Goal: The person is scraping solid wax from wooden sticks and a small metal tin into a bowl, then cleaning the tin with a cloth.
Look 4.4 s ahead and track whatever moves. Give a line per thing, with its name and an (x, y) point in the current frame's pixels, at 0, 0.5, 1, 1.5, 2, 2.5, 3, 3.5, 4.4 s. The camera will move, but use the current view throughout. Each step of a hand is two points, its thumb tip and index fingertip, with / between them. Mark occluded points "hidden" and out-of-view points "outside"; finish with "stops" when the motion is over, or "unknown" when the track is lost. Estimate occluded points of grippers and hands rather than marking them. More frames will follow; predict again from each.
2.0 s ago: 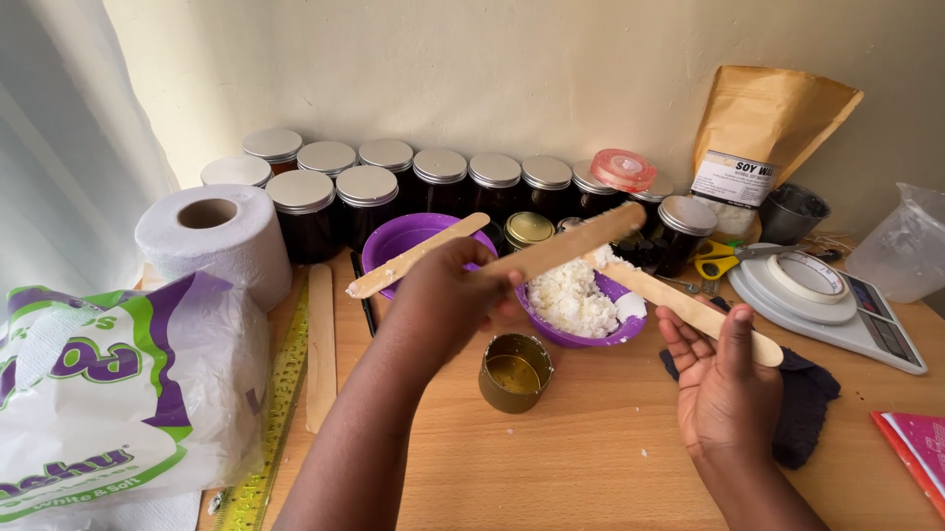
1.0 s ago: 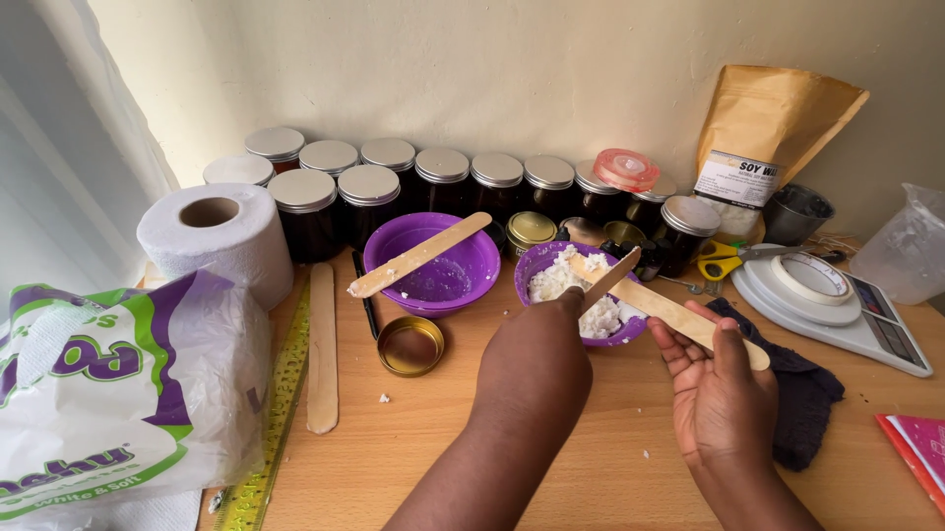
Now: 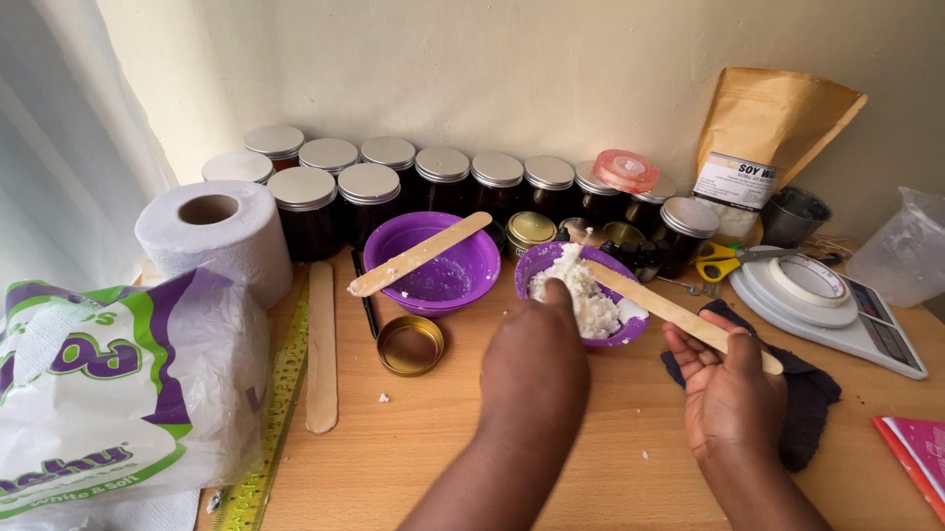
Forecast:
wooden craft stick: (570, 271) (617, 299) (568, 280) (586, 278) (644, 314) (566, 271) (574, 270) (582, 266) (620, 289)
left hand: (541, 340)/(550, 306) (608, 391)/(607, 314) (556, 368)/(556, 292) (582, 365)/(567, 298) (636, 403)/(631, 328) (561, 360)/(551, 290) (566, 359)/(558, 288) (573, 361)/(564, 287) (605, 384)/(600, 310)
right hand: (729, 332)/(704, 319) (736, 330)/(707, 321) (756, 337)/(727, 323) (796, 314)/(762, 315) (794, 317)/(703, 318) (842, 331)/(744, 315) (763, 309)/(727, 301) (720, 311)/(713, 297) (743, 315)/(725, 322)

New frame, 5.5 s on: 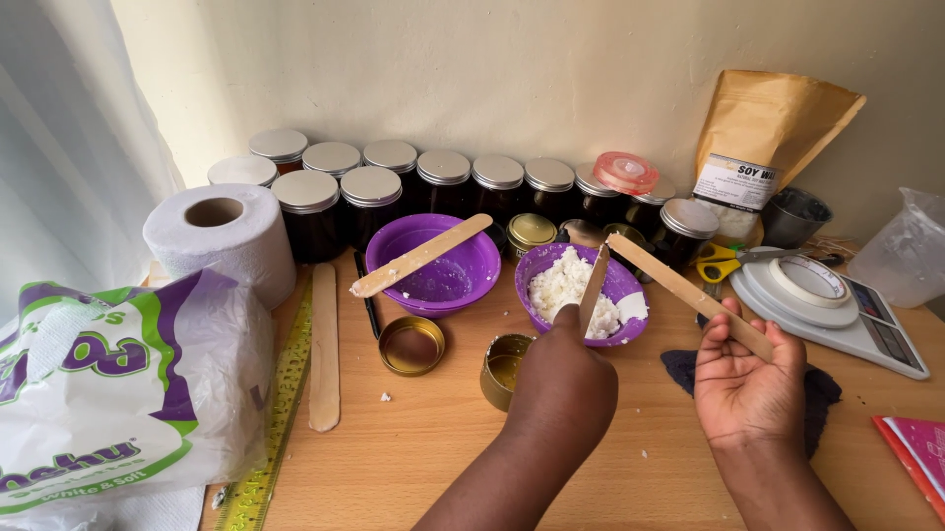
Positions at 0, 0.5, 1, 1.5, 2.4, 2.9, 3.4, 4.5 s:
wooden craft stick: (591, 298) (579, 301) (553, 280) (537, 281) (551, 293) (550, 297) (522, 289) (575, 303)
wooden craft stick: (694, 298) (682, 302) (680, 298) (675, 315) (645, 326) (635, 347) (649, 336) (700, 316)
left hand: (570, 371)/(590, 344) (557, 356)/(576, 321) (537, 298)/(529, 320) (518, 309)/(508, 305) (528, 328)/(526, 330) (504, 347)/(528, 334) (497, 322)/(502, 324) (525, 334)/(540, 340)
right hand: (766, 320)/(757, 331) (751, 330)/(742, 330) (753, 320)/(738, 308) (696, 344)/(680, 329) (660, 351)/(643, 332) (645, 375)/(630, 363) (671, 375)/(649, 355) (749, 340)/(749, 331)

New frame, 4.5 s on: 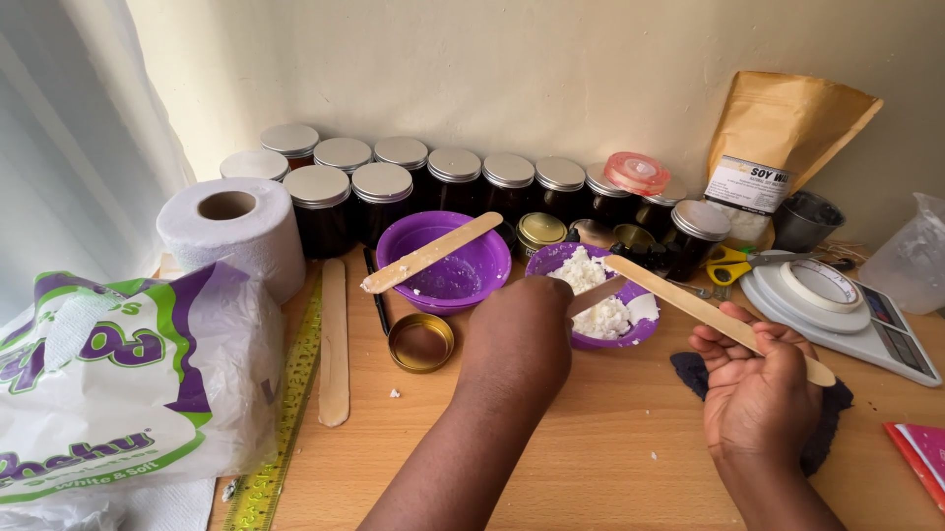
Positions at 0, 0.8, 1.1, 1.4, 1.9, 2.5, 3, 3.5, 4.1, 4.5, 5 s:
wooden craft stick: (586, 299) (562, 295) (550, 288) (557, 278) (553, 271) (534, 275) (532, 279) (533, 278) (534, 276) (531, 275) (552, 284)
wooden craft stick: (710, 316) (715, 324) (722, 318) (724, 310) (678, 327) (730, 334) (733, 334) (741, 340) (705, 335) (700, 332) (709, 309)
left hand: (536, 330)/(551, 336) (548, 322)/(546, 308) (537, 318)/(534, 302) (504, 325)/(527, 316) (494, 316)/(519, 304) (485, 304)/(503, 302) (481, 308)/(498, 309) (489, 300)/(499, 304) (494, 296)/(501, 304) (490, 298)/(497, 310) (539, 299)/(529, 331)
right hand: (759, 340)/(760, 332) (767, 347)/(769, 337) (773, 332)/(775, 328) (777, 347)/(748, 311) (722, 366)/(686, 339) (782, 334)/(762, 331) (783, 333)/(770, 331) (779, 332)/(760, 330) (740, 334)/(729, 329) (737, 333)/(725, 324) (736, 343)/(733, 320)

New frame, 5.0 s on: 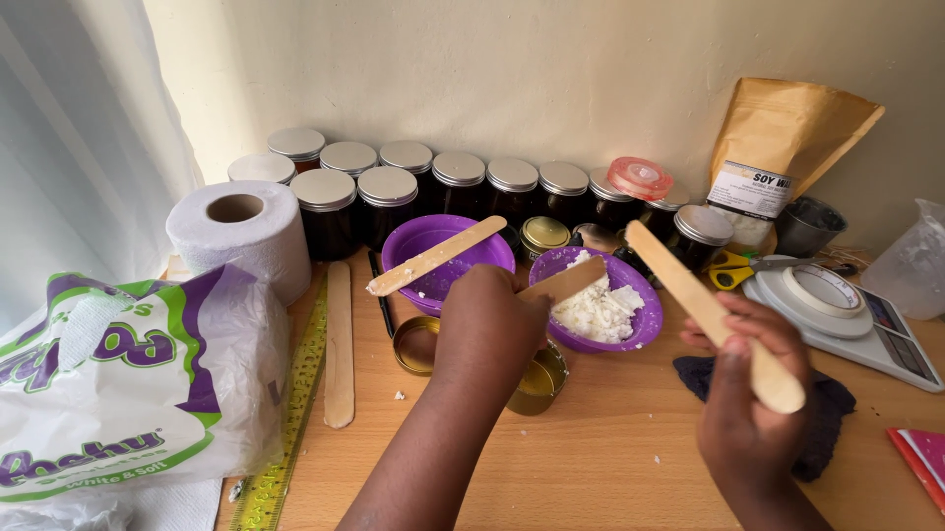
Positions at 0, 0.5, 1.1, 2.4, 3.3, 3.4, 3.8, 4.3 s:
wooden craft stick: (554, 288) (547, 263) (553, 267) (559, 268) (569, 282) stops
wooden craft stick: (709, 313) (687, 315) (675, 313) (620, 298) (649, 291) (633, 311) (659, 288) (597, 303)
left hand: (541, 302)/(531, 334) (535, 269)/(504, 318) (536, 291)/(534, 278) (537, 300)/(544, 296) (541, 307)/(559, 317) (542, 307)/(556, 313) (534, 306)/(553, 308) (494, 330)/(520, 318)
right hand: (735, 347)/(733, 324) (706, 345)/(692, 322) (689, 348)/(670, 328) (651, 360)/(635, 316) (685, 358)/(667, 292) (668, 370)/(632, 302) (689, 355)/(685, 302) (649, 376)/(620, 314)

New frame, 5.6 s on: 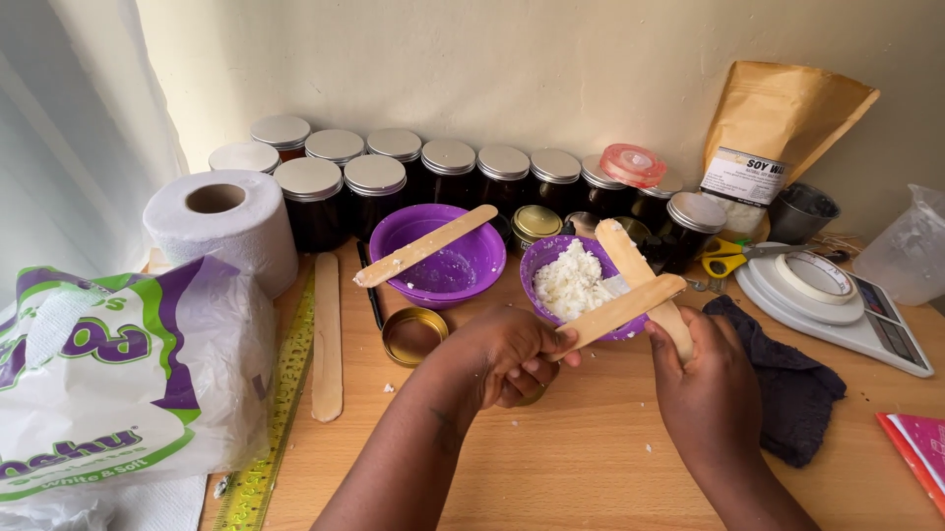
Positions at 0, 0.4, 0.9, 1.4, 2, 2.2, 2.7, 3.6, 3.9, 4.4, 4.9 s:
wooden craft stick: (608, 316) (597, 285) (539, 265) (594, 288) (540, 268) (546, 279) (544, 282) (543, 280) (533, 279) (533, 257) (516, 267)
wooden craft stick: (650, 291) (647, 288) (664, 280) (664, 283) (684, 271) (657, 267) (653, 300) (665, 291) (671, 272) (653, 290) (683, 265)
left hand: (576, 333)/(571, 360) (557, 309)/(556, 335) (514, 289)/(520, 312) (559, 305)/(555, 342) (516, 290)/(520, 320) (514, 305)/(522, 335) (499, 330)/(491, 323) (503, 296)/(499, 325) (487, 311)/(502, 305) (472, 281)/(496, 290) (499, 252)/(477, 252)
right hand: (652, 331)/(674, 314) (651, 327)/(676, 311) (667, 322)/(688, 303) (670, 318)/(679, 366) (689, 314)/(679, 314) (674, 320)/(662, 301) (661, 337)/(677, 297) (672, 334)/(688, 288) (690, 331)/(686, 291) (681, 330)/(675, 303) (703, 311)/(710, 303)

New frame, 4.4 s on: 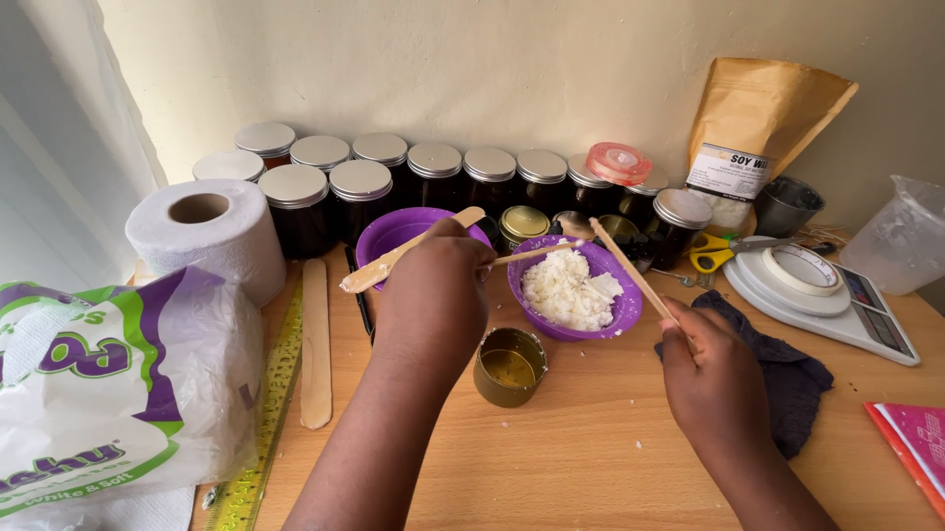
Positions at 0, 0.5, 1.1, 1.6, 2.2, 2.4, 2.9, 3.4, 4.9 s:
wooden craft stick: (520, 255) (504, 266) (504, 261) stops
wooden craft stick: (641, 285) (670, 259) (590, 277) (599, 283) stops
small gold metal tin: (509, 367) (509, 367) (509, 367) (509, 367) (509, 367) (509, 367) (523, 378) (528, 407) (664, 277)
gold tin lid: (388, 333) (388, 333) (388, 333) (415, 337) (478, 346) (564, 415) (601, 370) (557, 399) (669, 262)
left hand: (460, 281)/(484, 289) (486, 251)/(465, 251) (497, 258)/(463, 264) (411, 379)/(409, 344) (461, 366)/(464, 371) (511, 397)/(523, 397) (526, 420)/(502, 349) (550, 447)/(536, 368) (510, 383)/(501, 419)
right hand: (671, 324)/(665, 298) (693, 305)/(700, 297) (627, 308)/(619, 292) (671, 326)/(652, 318) (528, 454)/(566, 351) (526, 449)/(564, 363) (599, 401)/(606, 322) (569, 422)/(549, 346) (645, 297)/(667, 244)

